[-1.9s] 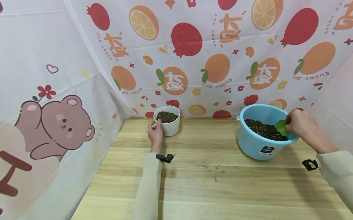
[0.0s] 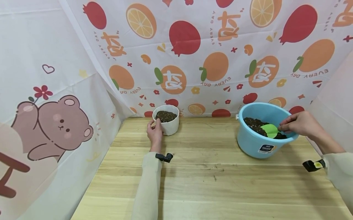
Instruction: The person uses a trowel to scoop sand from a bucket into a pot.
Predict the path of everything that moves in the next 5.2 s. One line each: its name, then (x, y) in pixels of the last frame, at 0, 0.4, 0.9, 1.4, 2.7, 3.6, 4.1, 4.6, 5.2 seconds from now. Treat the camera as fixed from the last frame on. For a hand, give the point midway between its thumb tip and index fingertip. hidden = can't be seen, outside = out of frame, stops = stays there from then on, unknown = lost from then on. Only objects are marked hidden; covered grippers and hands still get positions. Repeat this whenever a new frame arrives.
green garden trowel: (273, 130) (272, 131) (271, 130) (272, 126) (273, 116) (260, 109) (254, 107) (245, 105) (233, 101)
right hand: (271, 128) (270, 129) (270, 127) (274, 123) (277, 113) (264, 105) (256, 102) (246, 100) (233, 96)

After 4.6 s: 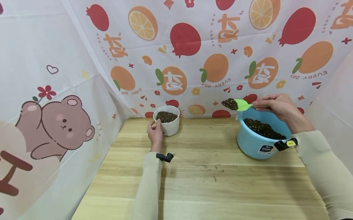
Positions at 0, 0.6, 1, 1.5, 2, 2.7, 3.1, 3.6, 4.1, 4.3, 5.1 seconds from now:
green garden trowel: (244, 105) (232, 102) (227, 100) (220, 99) (211, 98) (199, 101) (194, 103) (188, 105) (185, 108) (185, 108) (182, 110)
right hand: (246, 100) (233, 97) (228, 95) (221, 94) (210, 94) (197, 97) (191, 100) (185, 103) (182, 104) (181, 105) (177, 108)

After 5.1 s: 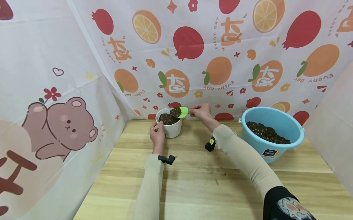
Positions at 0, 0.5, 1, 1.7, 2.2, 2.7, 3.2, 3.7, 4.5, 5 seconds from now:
green garden trowel: (185, 112) (184, 112) (184, 112) (183, 111) (181, 112) (180, 111) (180, 111) (179, 111) stops
right hand: (180, 110) (179, 111) (179, 112) (178, 111) (176, 111) (175, 111) (175, 110) (175, 109) (173, 112) (173, 113)

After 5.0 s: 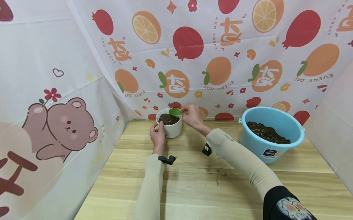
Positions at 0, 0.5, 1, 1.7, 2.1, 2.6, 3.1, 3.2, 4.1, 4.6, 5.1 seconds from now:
green garden trowel: (176, 112) (177, 111) (177, 111) (180, 107) (183, 104) (187, 102) (195, 103) (197, 102) (215, 100) (227, 100) (235, 101)
right hand: (173, 113) (174, 113) (175, 112) (178, 107) (181, 104) (186, 102) (196, 102) (198, 102) (220, 99) (234, 99) (241, 100)

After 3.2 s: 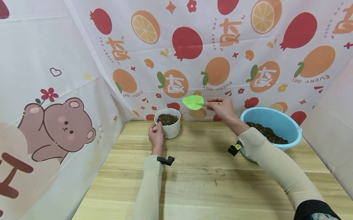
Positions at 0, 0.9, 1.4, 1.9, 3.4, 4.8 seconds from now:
green garden trowel: (196, 103) (214, 101) (226, 100) (233, 101) (257, 106) (273, 116)
right hand: (197, 102) (219, 99) (232, 99) (239, 100) (264, 107) (281, 117)

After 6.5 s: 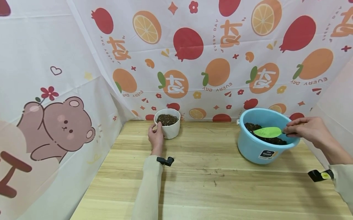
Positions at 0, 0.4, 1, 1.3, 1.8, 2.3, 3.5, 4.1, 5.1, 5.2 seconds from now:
green garden trowel: (272, 133) (272, 135) (272, 138) (273, 138) (274, 140) (273, 141) (268, 140) (267, 139) (262, 137) (262, 136)
right hand: (276, 129) (274, 130) (273, 134) (274, 133) (274, 135) (273, 137) (266, 140) (264, 140) (259, 137) (258, 137)

